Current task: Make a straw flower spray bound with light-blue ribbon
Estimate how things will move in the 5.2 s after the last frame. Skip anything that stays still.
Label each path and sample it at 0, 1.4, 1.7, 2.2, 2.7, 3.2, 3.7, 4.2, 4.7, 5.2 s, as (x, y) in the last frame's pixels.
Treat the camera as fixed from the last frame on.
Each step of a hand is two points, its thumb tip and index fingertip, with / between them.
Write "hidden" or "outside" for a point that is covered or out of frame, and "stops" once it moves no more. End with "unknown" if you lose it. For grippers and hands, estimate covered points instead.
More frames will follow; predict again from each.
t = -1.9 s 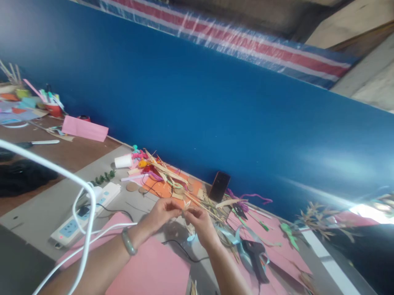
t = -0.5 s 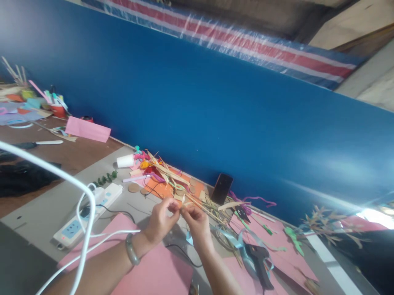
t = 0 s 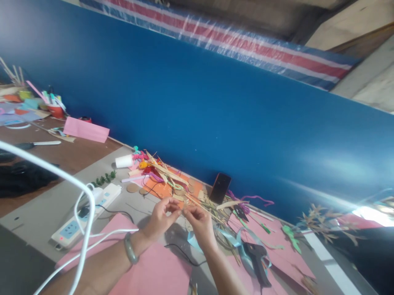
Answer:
light-blue ribbon: (193, 239) (189, 238) (189, 239) (187, 240) (186, 223) (187, 217) (188, 217) (189, 217) (186, 218) (189, 231)
left hand: (180, 211)/(179, 204) (181, 207)/(176, 210) (181, 208)/(174, 209) (182, 211)/(170, 204) (182, 211)/(169, 204) (181, 208)/(173, 203) (183, 211)/(177, 209) (186, 212)/(182, 216) (186, 211)/(182, 215) (187, 215)/(180, 217)
right hand: (184, 209)/(184, 214) (180, 212)/(180, 216) (180, 212)/(180, 218) (178, 218)/(181, 221) (177, 217)/(178, 225) (178, 216)/(180, 224) (179, 216)/(182, 224) (181, 219)/(182, 227) (188, 211)/(187, 222) (187, 218)/(186, 225)

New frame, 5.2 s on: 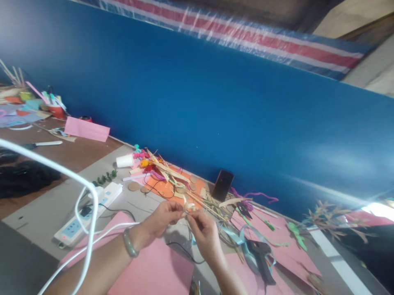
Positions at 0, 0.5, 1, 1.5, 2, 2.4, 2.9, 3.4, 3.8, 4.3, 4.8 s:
straw flower spray: (187, 206) (181, 201) (180, 200) (180, 201) (182, 202) (183, 205) (183, 206) (185, 211) (182, 209) (186, 209) (185, 210)
light-blue ribbon: (190, 229) (190, 214) (186, 207) (186, 206) (188, 210) (192, 236) (189, 237) (189, 234) (187, 240) stops
left hand: (188, 214)/(181, 215) (184, 206)/(178, 207) (183, 204)/(178, 206) (184, 205)/(179, 204) (186, 208)/(179, 211) (186, 212)/(180, 213) (188, 211)/(181, 213) (188, 218)/(180, 219) (189, 216)/(178, 217) (187, 215)/(187, 218) (188, 216)/(182, 220)
right hand: (189, 216)/(188, 223) (187, 225)/(188, 218) (178, 212)/(176, 215) (179, 213)/(175, 217) (183, 215)/(186, 223) (186, 208)/(184, 213) (186, 217)/(185, 222) (186, 221)/(187, 226) (183, 218)/(183, 227) (187, 218)/(188, 224) (184, 218)/(187, 227)

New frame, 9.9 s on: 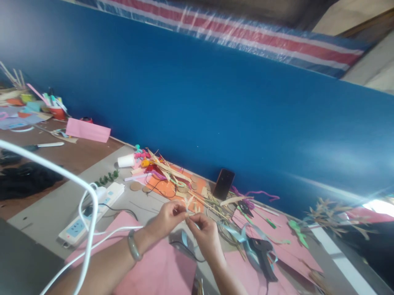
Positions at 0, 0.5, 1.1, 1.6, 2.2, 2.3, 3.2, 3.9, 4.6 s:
light-blue ribbon: (185, 238) (185, 240) (188, 240) (185, 239) (184, 238) (183, 237) (183, 240) (189, 217) (194, 241)

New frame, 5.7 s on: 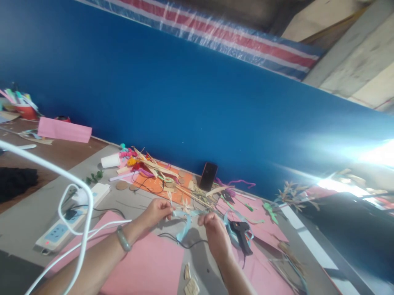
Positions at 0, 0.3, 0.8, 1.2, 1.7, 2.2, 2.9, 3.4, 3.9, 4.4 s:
light-blue ribbon: (186, 217) (186, 217) (187, 218) (186, 218) (185, 217) (185, 217) (184, 219) (182, 217) (179, 218) (178, 218)
black hot glue gun: (241, 233) (241, 233) (241, 233) (241, 233) (241, 233) (239, 231) (252, 229) (209, 234) (199, 229) (197, 228)
left hand: (175, 209)/(171, 215) (174, 211)/(172, 215) (174, 211)/(171, 216) (174, 211)/(172, 216) (174, 211)/(172, 216) (174, 211)/(172, 215) (176, 215)/(179, 214) (176, 213)/(178, 214) (176, 213)/(179, 214) (177, 214)/(176, 217)
right hand: (207, 217)/(206, 223) (216, 223)/(217, 235) (212, 226)/(211, 234) unknown

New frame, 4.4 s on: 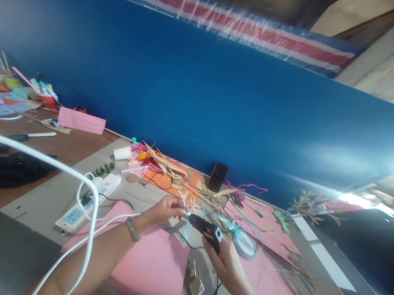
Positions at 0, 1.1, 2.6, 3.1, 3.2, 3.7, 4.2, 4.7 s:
black hot glue gun: (207, 229) (205, 229) (204, 231) (204, 232) (204, 231) (246, 226) (252, 241) (252, 241)
left hand: (187, 213)/(186, 216) (187, 213)/(184, 216) (186, 211)/(182, 216) (187, 211)/(184, 214) (187, 210)/(184, 215) (186, 206)/(184, 209) (186, 211)/(186, 212) (185, 205)/(182, 207)
right hand: (204, 236)/(206, 244) (205, 237)/(207, 245) (206, 239)/(207, 247) (206, 240)/(206, 248) (205, 239)/(206, 247) (242, 235)/(245, 225) (224, 235)/(223, 230) (184, 214)/(185, 212)

